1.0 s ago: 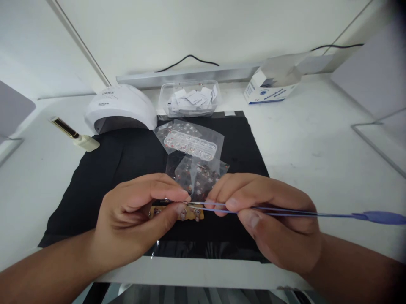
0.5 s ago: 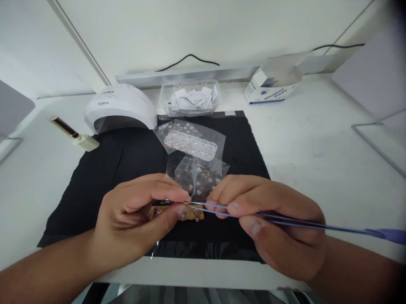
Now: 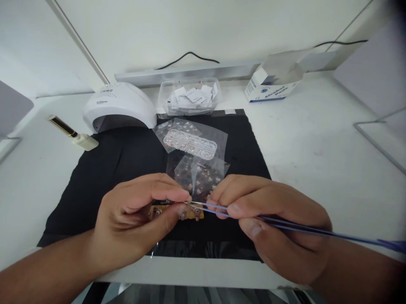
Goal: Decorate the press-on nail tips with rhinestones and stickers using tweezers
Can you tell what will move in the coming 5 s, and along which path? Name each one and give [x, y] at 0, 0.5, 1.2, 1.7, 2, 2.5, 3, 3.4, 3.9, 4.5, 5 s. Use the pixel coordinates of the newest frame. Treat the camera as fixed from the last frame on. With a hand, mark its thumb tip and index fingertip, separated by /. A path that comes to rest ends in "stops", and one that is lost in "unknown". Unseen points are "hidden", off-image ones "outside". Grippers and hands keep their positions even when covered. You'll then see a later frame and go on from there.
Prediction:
purple tweezers: [299, 228] [298, 217] [295, 212] [285, 204] [270, 194] [261, 195] [284, 264] [220, 217] [207, 215] [204, 210] [203, 208]
clear nail sticker sheet: [184, 178] [183, 178] [182, 177] [179, 170] [180, 168] stops
small pale nail sticker: hidden [189, 207] [186, 202] [186, 206] [188, 205] [182, 206] [163, 240] [150, 220] [152, 217] stops
left hand: [183, 206]/[194, 201] [183, 205]/[196, 205] [183, 205]/[197, 196] [180, 191]/[184, 180] [173, 176]/[176, 158] [158, 165]/[163, 151] [119, 192]/[126, 175] [149, 236]/[148, 220] [154, 218]/[156, 214] stops
right hand: [241, 215]/[225, 225] [241, 214]/[223, 220] [241, 207]/[227, 203] [240, 200]/[229, 198] [235, 185]/[229, 190] [224, 189]/[222, 193] [211, 235]/[197, 247] [186, 212]/[174, 219] [185, 212]/[170, 214] [185, 212]/[168, 212] [185, 211]/[168, 211]

